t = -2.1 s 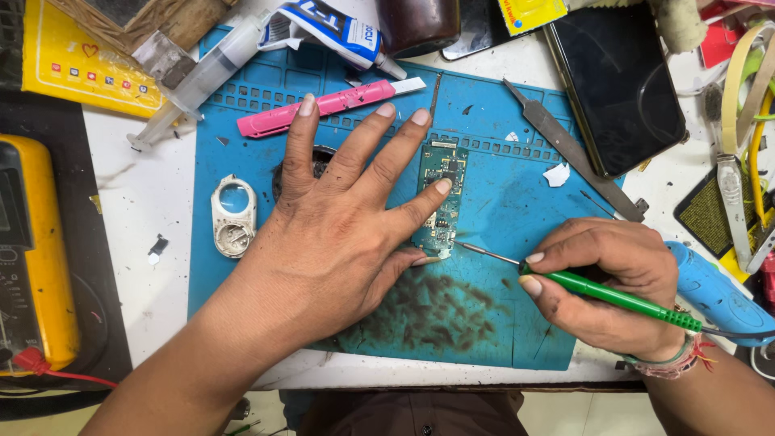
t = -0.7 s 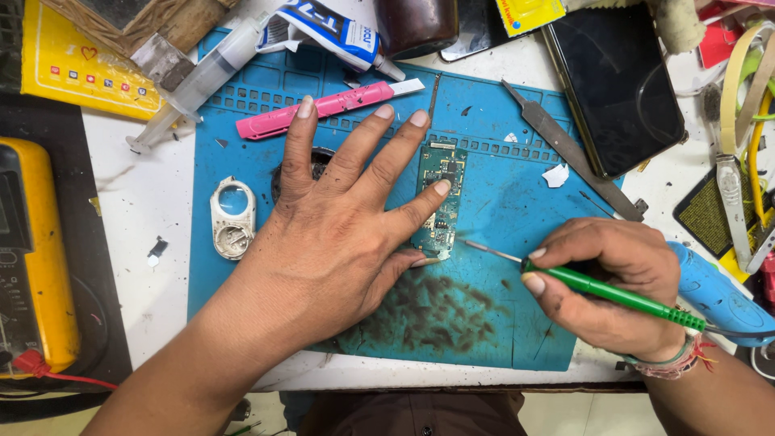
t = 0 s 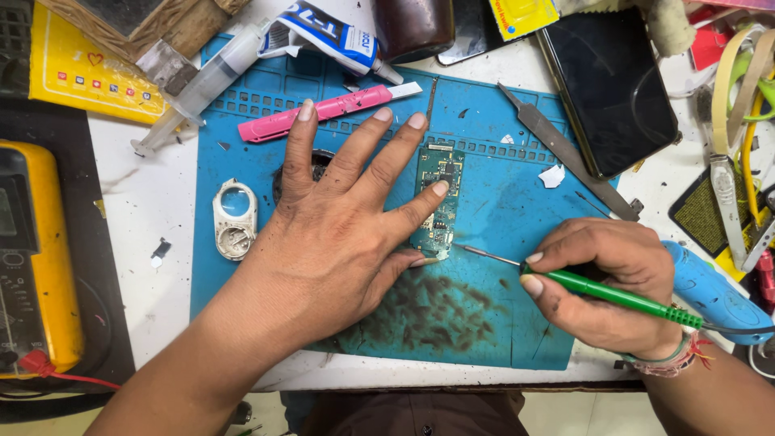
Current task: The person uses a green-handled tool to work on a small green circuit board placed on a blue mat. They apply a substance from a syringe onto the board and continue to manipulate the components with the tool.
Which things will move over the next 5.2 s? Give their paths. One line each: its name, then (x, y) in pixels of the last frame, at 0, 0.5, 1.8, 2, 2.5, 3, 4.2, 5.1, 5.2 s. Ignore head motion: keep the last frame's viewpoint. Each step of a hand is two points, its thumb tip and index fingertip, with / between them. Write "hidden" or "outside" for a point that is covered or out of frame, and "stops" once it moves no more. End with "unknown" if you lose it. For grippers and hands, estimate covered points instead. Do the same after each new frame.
green-handled soldering iron: (587, 286) (585, 282) (636, 328) (546, 386) (502, 378) (501, 381) (495, 379) (487, 366) (488, 365)
small green circuit board: (437, 201) (438, 202) (448, 241) (456, 259) (463, 261) (464, 266) (452, 257) (453, 247) (451, 248)
left hand: (417, 262)/(439, 188) (421, 264)/(444, 192) (404, 291)/(458, 234) (406, 304)/(468, 254) (411, 302)/(474, 261) (409, 305)/(475, 264) (428, 332)/(419, 296) (428, 324)/(421, 287) (428, 326)/(419, 288)
right hand: (532, 283)/(541, 266) (532, 276)/(539, 262) (621, 319)/(623, 301) (525, 366)/(545, 352) (489, 355)/(500, 357) (485, 357)/(500, 362) (475, 357)/(490, 362) (470, 344)/(481, 352) (472, 342)/(483, 351)

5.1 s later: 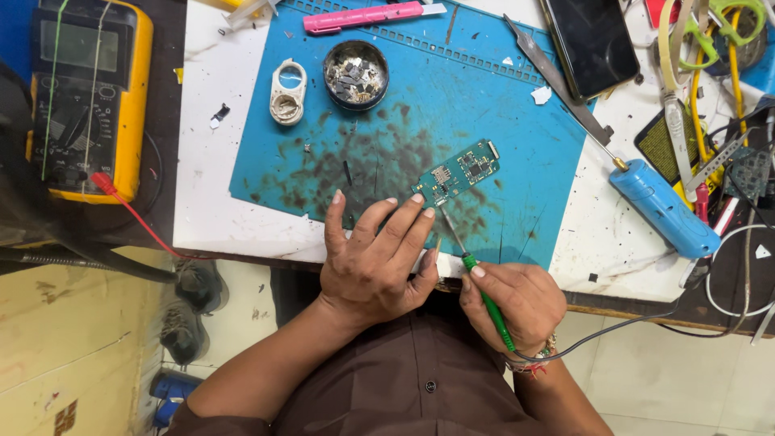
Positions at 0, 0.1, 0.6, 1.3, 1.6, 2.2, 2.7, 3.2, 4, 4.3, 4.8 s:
right hand: (468, 275)/(478, 271) (470, 273)/(480, 269) (471, 272)/(480, 270) (468, 274)/(479, 269) (465, 273)/(477, 268) (460, 283)/(463, 274) stops

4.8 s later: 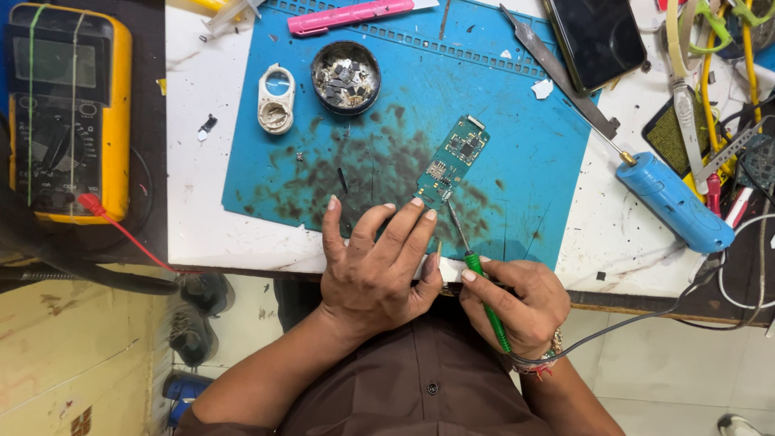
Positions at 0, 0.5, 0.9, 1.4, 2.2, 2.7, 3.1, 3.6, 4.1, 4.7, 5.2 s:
green-handled soldering iron: (484, 289) (496, 294) (503, 296) (491, 300) (486, 299) stops
small green circuit board: (452, 161) (457, 168) (464, 173) (457, 182) stops
left hand: (434, 253)/(428, 211) (435, 250)/(423, 200) (433, 226)/(427, 168) (430, 249)/(426, 223) stops
right hand: (467, 279)/(466, 271) (480, 279)/(489, 277) (487, 279)/(501, 281) (474, 283)/(486, 284) stops

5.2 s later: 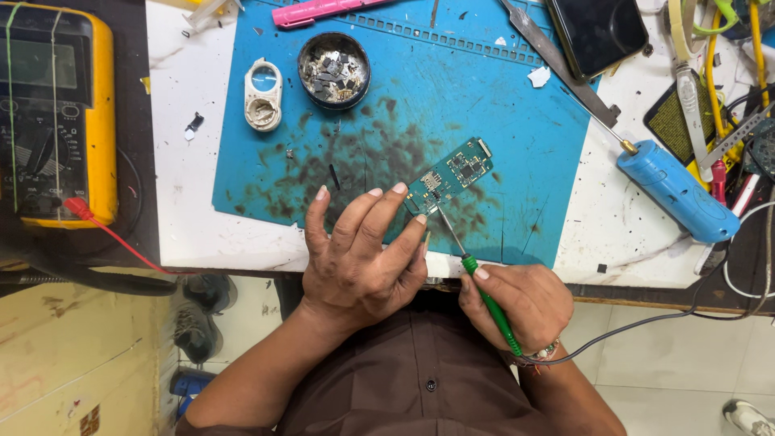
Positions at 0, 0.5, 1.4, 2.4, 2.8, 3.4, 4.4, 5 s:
green-handled soldering iron: (483, 291) (482, 291) (479, 295) (483, 292) (485, 293) (502, 288) (493, 285) (492, 285)
right hand: (465, 276)/(481, 276) (464, 277)/(480, 275) (464, 278)/(477, 277) (467, 274)/(483, 274) (468, 275)/(482, 274) (485, 272)/(498, 266) (476, 268)/(487, 267) (475, 268)/(486, 267)

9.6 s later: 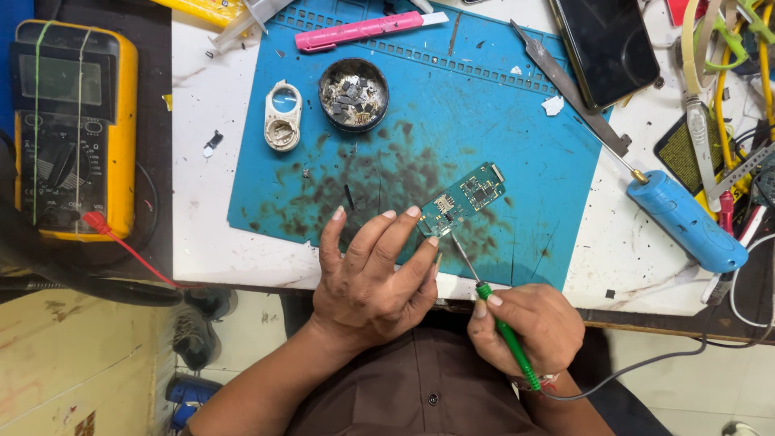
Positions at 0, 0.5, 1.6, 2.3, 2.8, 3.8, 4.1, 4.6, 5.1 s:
green-handled soldering iron: (498, 316) (499, 315) (496, 317) (503, 320) (516, 321) (505, 316) (497, 315) stops
clear plastic syringe: (256, 16) (256, 16) (256, 16) (256, 16) (273, 18) (387, 249) (390, 244) stops
left hand: (433, 265)/(432, 240) (432, 264)/(429, 239) (432, 264)/(429, 241) (279, 82)/(244, 57) (248, 58)/(216, 27) (377, 252)/(376, 232) (374, 249)/(374, 231) stops
right hand: (481, 300)/(494, 300) (481, 297)/(495, 299) (477, 298)/(491, 300) (489, 302)/(507, 305) (499, 302)/(516, 302) (489, 294)/(503, 294) (480, 296)/(497, 298) stops

